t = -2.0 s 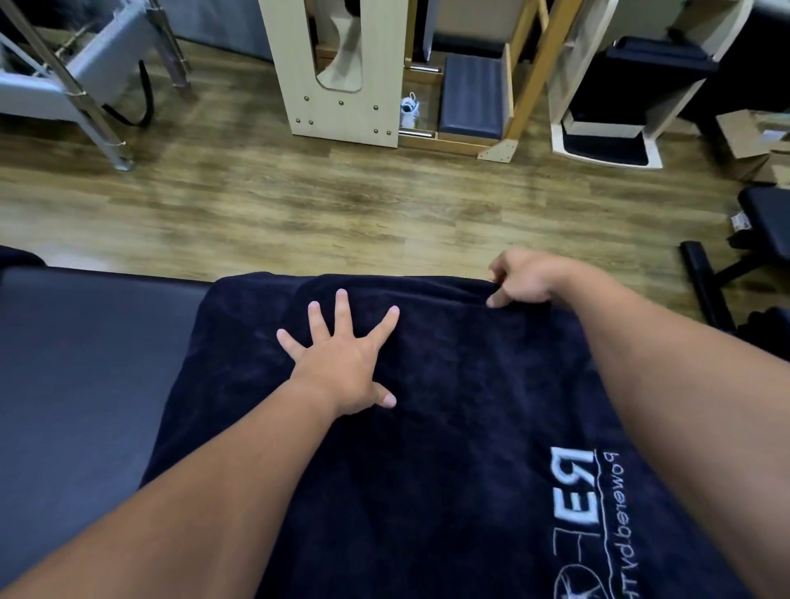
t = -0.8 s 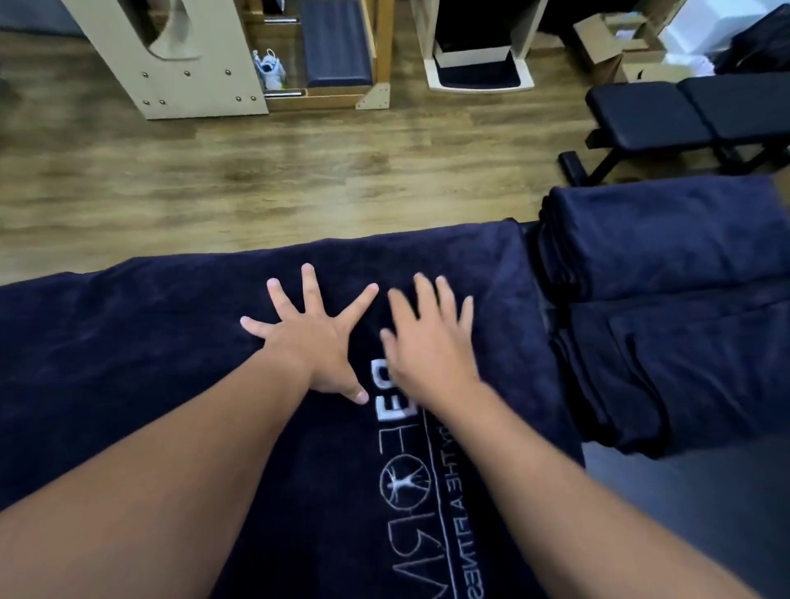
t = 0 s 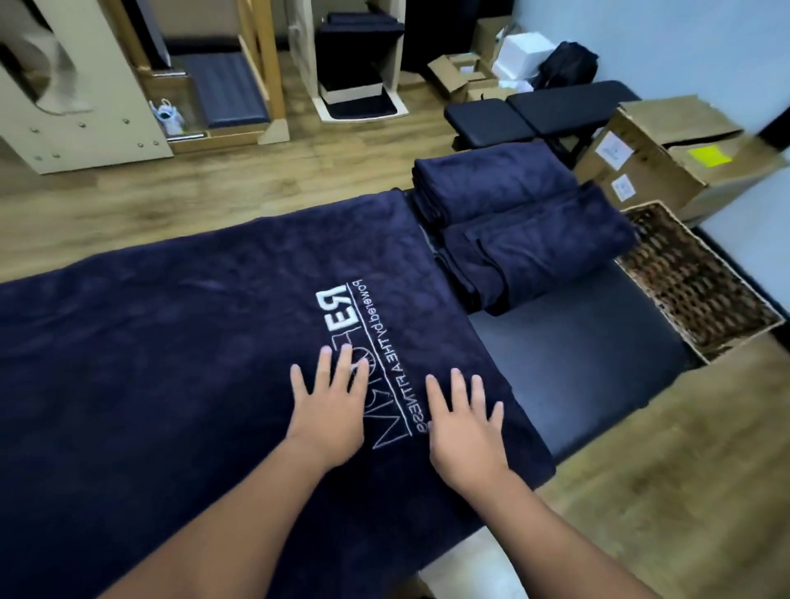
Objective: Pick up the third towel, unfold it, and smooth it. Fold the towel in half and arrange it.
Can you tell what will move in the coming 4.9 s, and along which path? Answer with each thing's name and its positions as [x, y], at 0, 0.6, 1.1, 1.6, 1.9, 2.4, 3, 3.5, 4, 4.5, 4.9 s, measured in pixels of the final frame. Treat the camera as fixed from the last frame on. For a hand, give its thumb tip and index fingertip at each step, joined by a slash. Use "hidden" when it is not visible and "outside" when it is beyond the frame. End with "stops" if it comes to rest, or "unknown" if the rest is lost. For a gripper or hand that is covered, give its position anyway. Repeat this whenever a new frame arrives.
navy towel with white logo: [235, 383] [263, 438] [273, 460] [262, 461] [236, 405] [205, 307] [228, 311] [266, 385] [277, 431] [221, 424] [166, 458]
left hand: [351, 410]/[362, 355] outside/[169, 588] outside outside outside outside [127, 429]/[142, 416] [158, 538]/[172, 512] [165, 590]/[178, 560] outside outside
right hand: [430, 422]/[432, 372] [399, 526]/[405, 465] [466, 544]/[446, 509] [482, 486]/[464, 485] [447, 382]/[429, 385] [346, 213]/[340, 209] [363, 344]/[327, 303] [404, 424]/[364, 376] [378, 467]/[372, 453] [81, 481]/[70, 443] [18, 411]/[41, 391]

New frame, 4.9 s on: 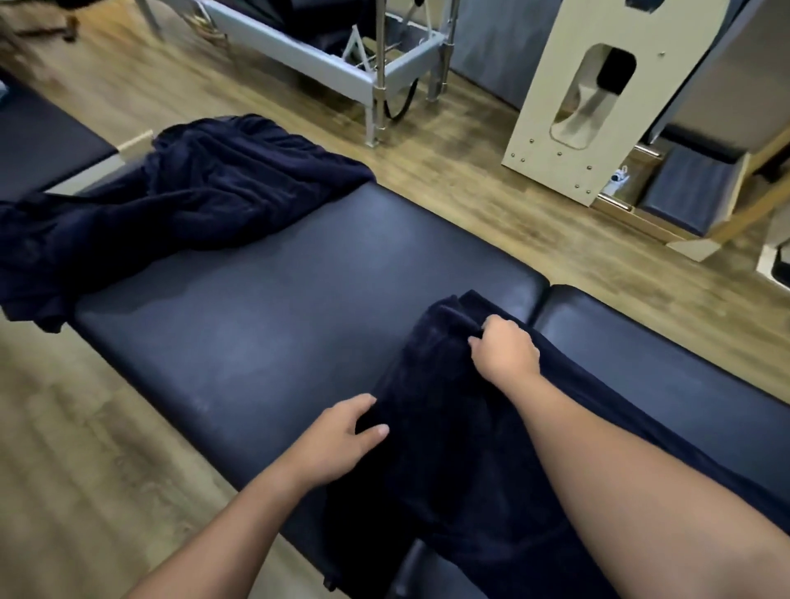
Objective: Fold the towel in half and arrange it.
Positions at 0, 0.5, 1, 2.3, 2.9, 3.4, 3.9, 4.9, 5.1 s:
navy towel with white logo: [525, 463] [528, 470] [542, 486] [600, 530] [614, 540] [614, 533] [593, 516] [593, 547] [602, 560]
left hand: [388, 427]/[381, 423] [362, 420]/[353, 430] [431, 466]/[467, 397] [598, 468]/[608, 432] [674, 557]/[729, 509] [660, 589]/[763, 531] outside/[568, 585] outside outside
right hand: [474, 335]/[487, 333] [484, 308]/[490, 314] [485, 340]/[501, 318] outside outside outside outside outside outside

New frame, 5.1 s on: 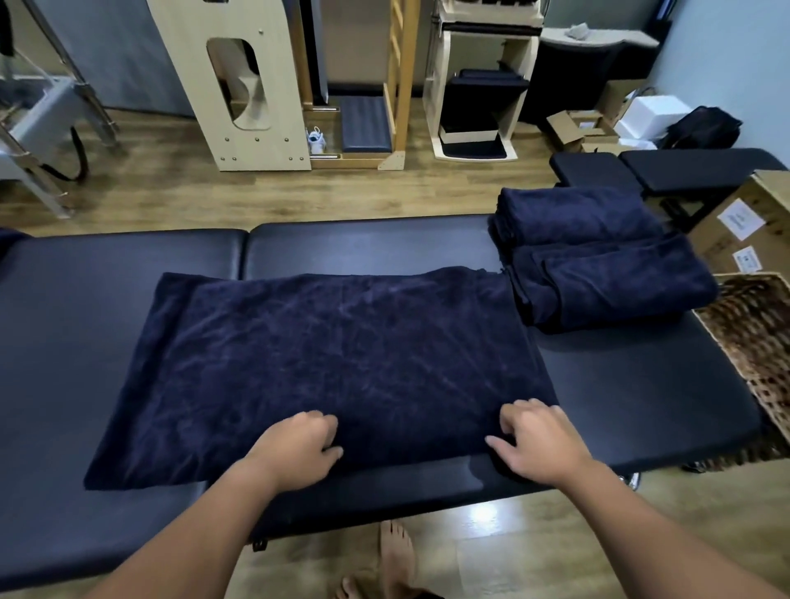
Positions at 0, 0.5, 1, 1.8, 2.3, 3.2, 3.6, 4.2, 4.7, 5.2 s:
navy towel with white logo: [333, 371] [339, 365] [346, 362] [312, 362] [276, 375] [401, 361] [447, 351] [448, 358] [450, 357] [444, 353]
left hand: [339, 447]/[325, 446] [322, 412]/[364, 341] [324, 416]/[364, 343] [171, 426]/[101, 430] [122, 433]/[102, 430] [394, 383]/[385, 372] [530, 382]/[515, 369] [412, 407]/[377, 374] [430, 407]/[422, 353] [435, 347]/[426, 305]
right hand: [490, 435]/[510, 436] [438, 326]/[458, 299] [407, 304]/[417, 271] [206, 327]/[214, 291] [179, 307]/[145, 309] [388, 253]/[373, 258] [500, 254]/[482, 259] [457, 361]/[449, 324] [484, 286]/[484, 276] [451, 387]/[450, 344]

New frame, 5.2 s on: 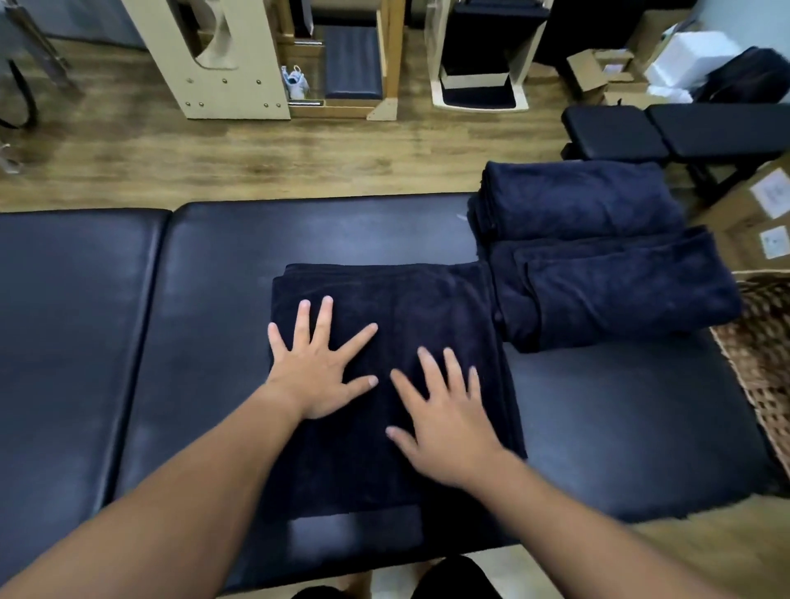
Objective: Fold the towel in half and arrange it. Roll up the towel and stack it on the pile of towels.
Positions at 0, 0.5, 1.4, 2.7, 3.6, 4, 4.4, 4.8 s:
navy towel with white logo: [389, 383] [386, 393] [386, 399] [379, 320] [385, 296] [379, 343] [433, 425] [565, 436]
left hand: [378, 375]/[372, 320] [363, 413]/[362, 361] [287, 530]/[329, 469] [275, 273]/[280, 270] [357, 317]/[331, 269] [339, 364]/[327, 307] [384, 430]/[376, 360] [501, 436]/[473, 370]
right hand: [393, 427]/[399, 370] [496, 490]/[500, 445] [482, 544]/[451, 465] [493, 278]/[487, 265] [404, 302]/[422, 253] [400, 352]/[424, 293] [455, 424]/[495, 365] [561, 436]/[612, 411]

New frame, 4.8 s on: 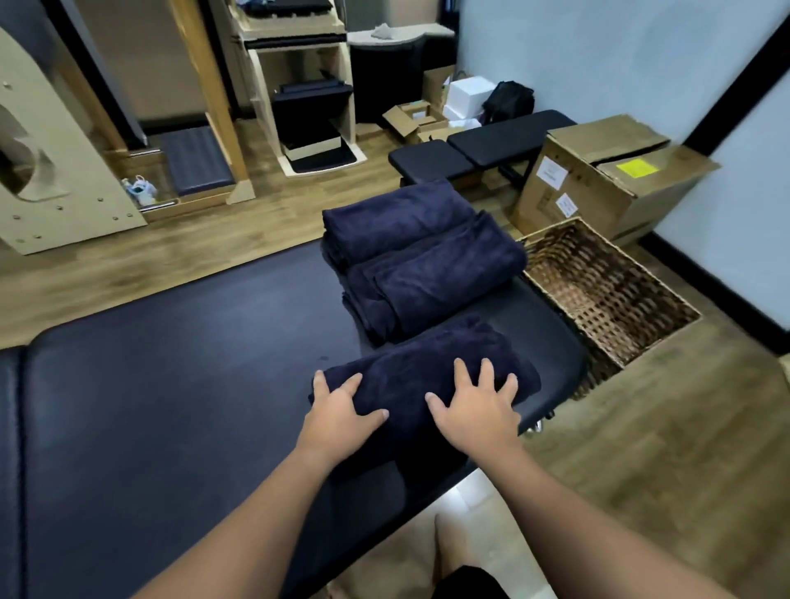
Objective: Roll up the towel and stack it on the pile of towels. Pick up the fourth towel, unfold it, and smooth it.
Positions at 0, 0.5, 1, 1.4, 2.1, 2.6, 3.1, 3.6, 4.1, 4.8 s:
navy towel with white logo: [422, 385] [504, 322] [514, 325] [518, 339] [518, 339] hidden hidden hidden hidden hidden
left hand: [388, 411]/[356, 372] [473, 353]/[435, 330] [447, 364]/[417, 345] [404, 495]/[391, 505] outside outside outside unknown
right hand: [430, 390]/[462, 357] [501, 332]/[520, 302] [496, 336]/[505, 306] [449, 423]/[439, 394] outside outside outside unknown

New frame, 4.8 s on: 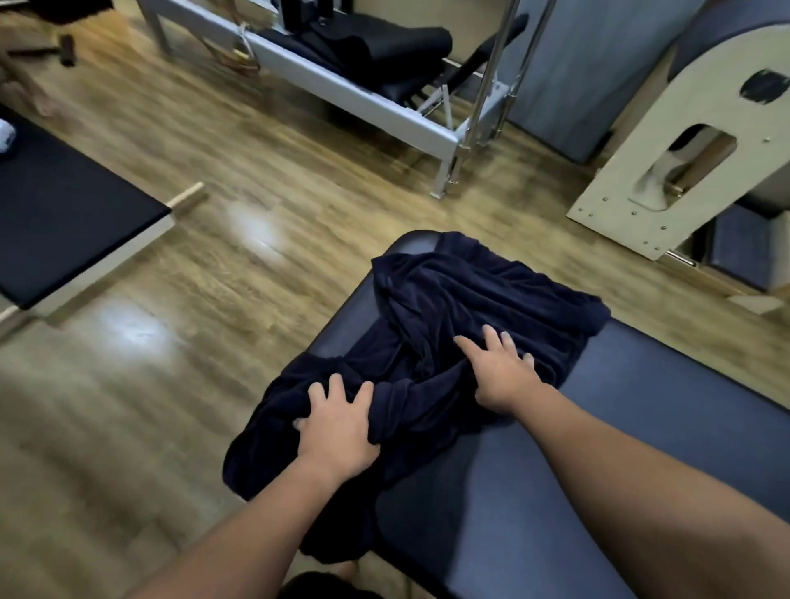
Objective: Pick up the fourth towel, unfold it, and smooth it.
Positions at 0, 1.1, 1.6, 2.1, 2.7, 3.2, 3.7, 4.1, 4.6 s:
navy towel with white logo: [413, 364] [550, 416] [723, 518] [787, 576] outside outside outside outside outside
left hand: [377, 440]/[367, 380] [508, 458]/[511, 441] [676, 524]/[690, 510] [732, 558]/[744, 545] outside outside outside outside outside
right hand: [488, 387]/[459, 336] [648, 497]/[631, 457] outside outside outside outside outside outside outside

